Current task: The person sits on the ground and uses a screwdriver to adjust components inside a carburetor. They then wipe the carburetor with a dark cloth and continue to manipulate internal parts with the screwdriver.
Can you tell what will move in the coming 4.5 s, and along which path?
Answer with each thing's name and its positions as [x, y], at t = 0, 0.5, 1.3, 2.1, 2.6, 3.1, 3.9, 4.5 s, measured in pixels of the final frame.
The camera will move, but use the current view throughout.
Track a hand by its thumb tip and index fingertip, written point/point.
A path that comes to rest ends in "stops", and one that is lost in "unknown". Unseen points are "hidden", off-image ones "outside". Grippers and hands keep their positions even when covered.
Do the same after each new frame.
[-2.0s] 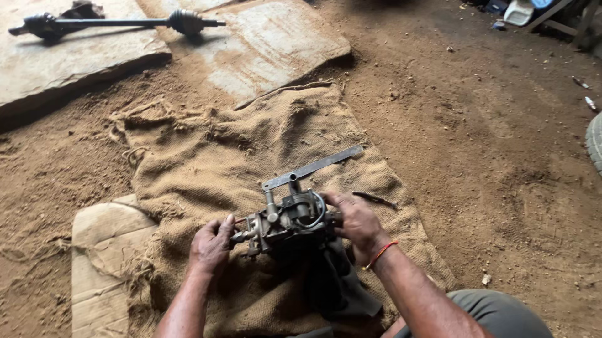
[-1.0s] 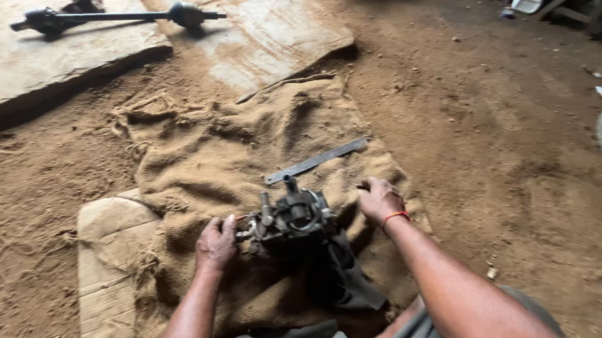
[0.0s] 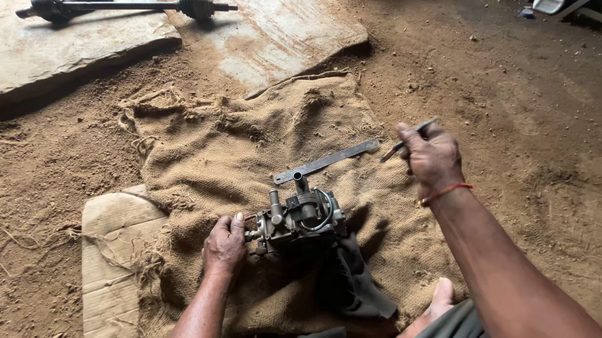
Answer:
thin flat screwdriver: [406, 141] [340, 206] [323, 202] [311, 204] [311, 220] [314, 209] [316, 209] [318, 230]
right hand: [405, 127]/[405, 137] [330, 211]/[326, 210] [322, 206]/[317, 205] [317, 211]/[310, 207] [321, 223]/[312, 216] [319, 217]/[316, 221] [328, 213]/[322, 217] [329, 235]/[326, 229]

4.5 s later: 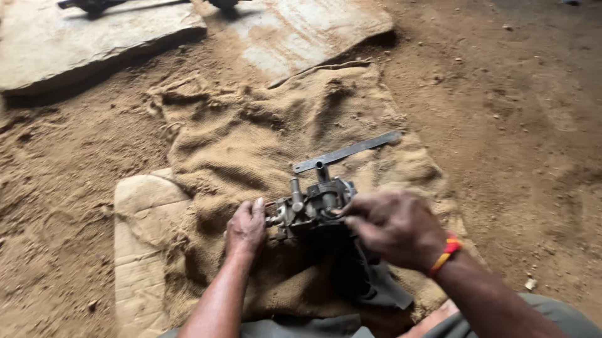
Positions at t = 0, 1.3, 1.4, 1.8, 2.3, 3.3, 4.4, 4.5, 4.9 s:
metal carburetor: [314, 209] [317, 198] [318, 199] [322, 209] [313, 199] [309, 209] [314, 196] [316, 203] [319, 201]
thin flat screwdriver: [342, 214] hidden hidden [284, 239] [284, 217] [293, 228] hidden hidden hidden
right hand: [352, 220]/[349, 214] [282, 221]/[287, 218] [280, 231]/[287, 225] [280, 241]/[279, 228] [293, 228]/[292, 219] [297, 226]/[297, 226] [306, 216]/[310, 216] [303, 223]/[311, 225] [302, 219]/[309, 222]

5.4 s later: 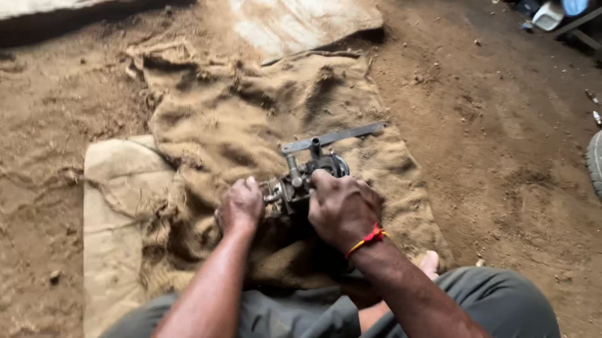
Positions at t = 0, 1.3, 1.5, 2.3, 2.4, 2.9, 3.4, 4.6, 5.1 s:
metal carburetor: [306, 183] [337, 173] [337, 174] [339, 173] [336, 174] [337, 178] [335, 175] [329, 184] [334, 180]
thin flat screwdriver: hidden [363, 168] [349, 163] [348, 178] [343, 171] [344, 177] [340, 175] [338, 182] [348, 185]
left hand: [251, 180]/[256, 192] [316, 199]/[288, 180] [316, 196]/[286, 184] [319, 197]/[289, 180] [319, 197]/[290, 181] [321, 200]/[290, 182] [314, 200]/[286, 185] [319, 193]/[287, 195] [316, 198]/[288, 195]
right hand: [319, 191]/[322, 193] [372, 181]/[365, 176] [352, 171]/[349, 163] [354, 183]/[351, 179] [350, 177]/[349, 171] [352, 174]/[349, 172] [348, 178]/[351, 170] [347, 190]/[349, 181] [350, 191]/[355, 181]

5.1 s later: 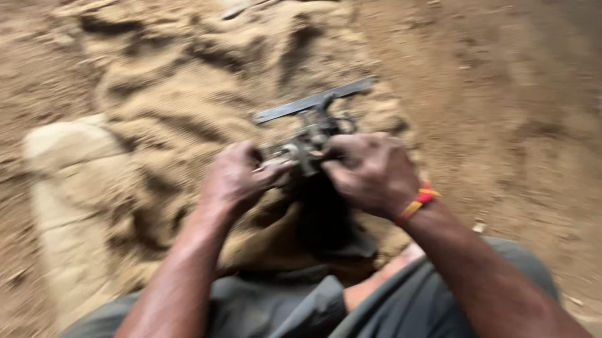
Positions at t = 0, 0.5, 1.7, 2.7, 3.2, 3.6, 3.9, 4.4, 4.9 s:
metal carburetor: [309, 147] [305, 144] [307, 130] [311, 140] [310, 136] [308, 135] [307, 138] [310, 135] [310, 133]
thin flat screwdriver: [319, 155] [313, 146] [308, 154] [328, 151] [329, 138] [318, 139] [314, 141] [318, 118] [324, 120]
left hand: [288, 169]/[257, 167] [276, 162]/[252, 158] [277, 154]/[254, 149] [278, 162]/[262, 153] stops
right hand: [322, 162]/[327, 150] [317, 158]/[317, 148] [312, 163]/[311, 162] [335, 151]/[329, 151] [340, 145]/[335, 143] [324, 148]/[322, 147] [324, 151]/[328, 156] [327, 129]/[322, 125] [330, 128]/[327, 131]

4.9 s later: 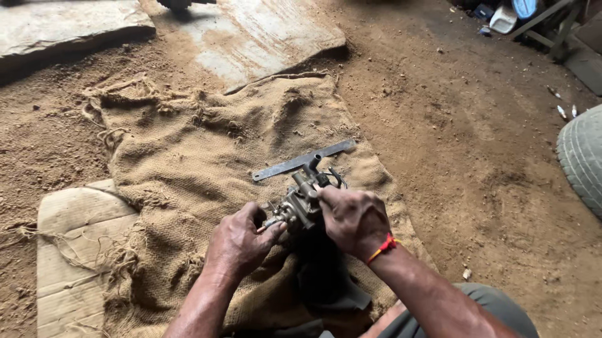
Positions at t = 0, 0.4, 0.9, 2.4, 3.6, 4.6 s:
thin flat screwdriver: [318, 189] [316, 188] [313, 187] [307, 198] [320, 191] [307, 198]
right hand: [324, 196]/[322, 198] [319, 199]/[318, 197] [324, 201]/[319, 196] [320, 206]/[316, 199] [323, 198]/[319, 194] [315, 205]/[310, 201]

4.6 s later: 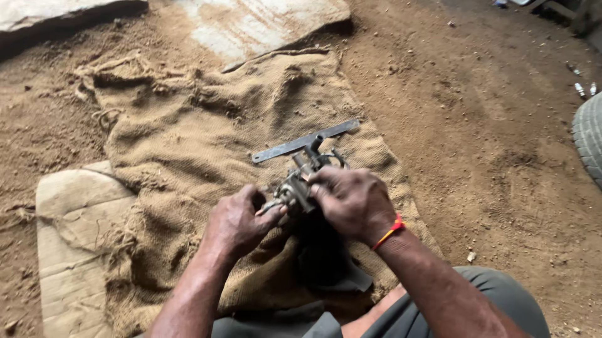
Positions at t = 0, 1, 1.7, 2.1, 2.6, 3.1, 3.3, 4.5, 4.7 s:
metal carburetor: [302, 185] [304, 197] [306, 191] [308, 194] [307, 197] [310, 189] [311, 193] [306, 188] [307, 184]
thin flat screwdriver: [309, 181] [308, 190] [330, 181] [325, 192] [329, 203] [325, 183] [333, 201] [319, 203] [328, 192]
left hand: [281, 209]/[258, 202] [282, 223]/[260, 215] [278, 217]/[257, 210] [282, 219]/[258, 212] [278, 216]/[259, 207] [284, 215]/[264, 210] [285, 214]/[264, 207] [280, 212]/[261, 206] [279, 213]/[264, 205]
right hand: [317, 188]/[312, 184] [319, 197]/[314, 187] [338, 185]/[332, 185] [335, 201]/[336, 200] [333, 203]/[335, 207] [338, 196]/[339, 196] [334, 199]/[339, 197] [326, 200]/[329, 199] [333, 201]/[339, 201]

